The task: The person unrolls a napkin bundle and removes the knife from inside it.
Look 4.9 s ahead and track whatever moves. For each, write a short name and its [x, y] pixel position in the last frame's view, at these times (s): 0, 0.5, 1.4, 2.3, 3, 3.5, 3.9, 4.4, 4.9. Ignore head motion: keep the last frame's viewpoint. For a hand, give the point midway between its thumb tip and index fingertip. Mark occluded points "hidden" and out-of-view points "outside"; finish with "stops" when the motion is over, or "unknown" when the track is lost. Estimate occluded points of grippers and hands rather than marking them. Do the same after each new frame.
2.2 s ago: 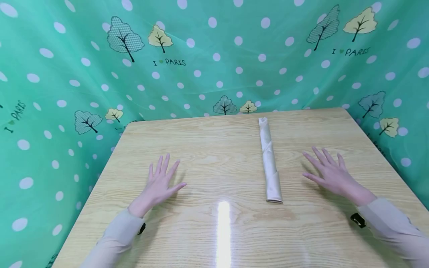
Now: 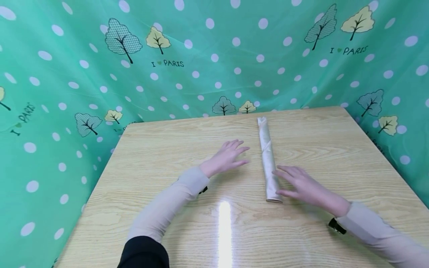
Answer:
white cloth napkin: [268, 159] [268, 159] [268, 158] [268, 158] [268, 158] [269, 160] [270, 170] stops
left hand: [247, 155] [259, 155] [269, 161] stops
right hand: [275, 184] [272, 187] [269, 190] [269, 191] [275, 190] [285, 193] [297, 195] [302, 199] [301, 201]

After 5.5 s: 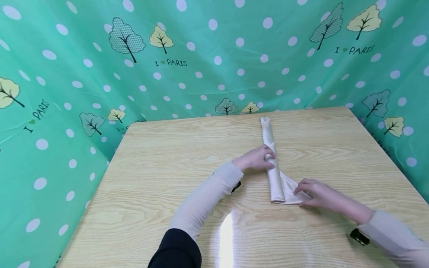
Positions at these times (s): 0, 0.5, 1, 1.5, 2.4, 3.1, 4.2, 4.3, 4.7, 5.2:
white cloth napkin: [274, 172] [274, 171] [274, 173] [273, 172] [268, 170] [264, 170] stops
left hand: [274, 163] [281, 159] [280, 163] [278, 163] [262, 156] [257, 159] [267, 160] [266, 160] [264, 160] [261, 158]

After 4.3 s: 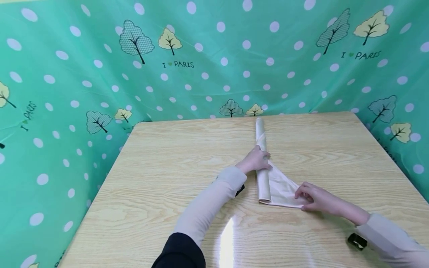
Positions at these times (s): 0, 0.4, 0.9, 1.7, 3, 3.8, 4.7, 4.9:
white cloth napkin: [267, 173] [266, 172] [266, 172] [260, 172] stops
left hand: [270, 163] [268, 162] [265, 160] [247, 158] [254, 161] [254, 163] [248, 162] [245, 160]

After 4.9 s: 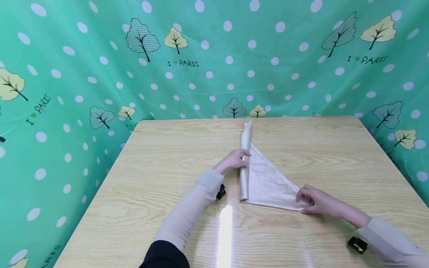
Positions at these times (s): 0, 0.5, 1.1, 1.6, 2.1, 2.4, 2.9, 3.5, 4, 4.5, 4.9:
white cloth napkin: [259, 175] [257, 174] [256, 174] [256, 175] [256, 175] [255, 174] [254, 174] [251, 172] stops
left hand: [247, 161] [239, 161] [238, 159] [245, 164] [244, 166] [244, 164] [238, 162] [228, 161] [222, 161] [224, 158] [229, 164]

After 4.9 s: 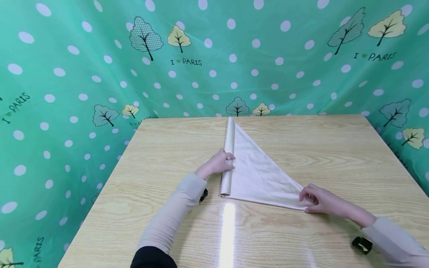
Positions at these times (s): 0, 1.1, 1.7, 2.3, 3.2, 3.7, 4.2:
left hand: [233, 164] [231, 165] [222, 161] [216, 161] [220, 160] [223, 164] [223, 165]

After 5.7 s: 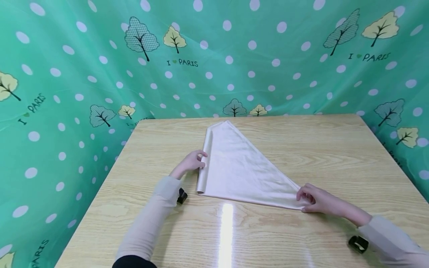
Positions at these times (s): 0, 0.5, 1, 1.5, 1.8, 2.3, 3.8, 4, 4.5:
left hand: [203, 162] [199, 162] [204, 162] [207, 167] [207, 168] [205, 167] [190, 163] [189, 162] [192, 165]

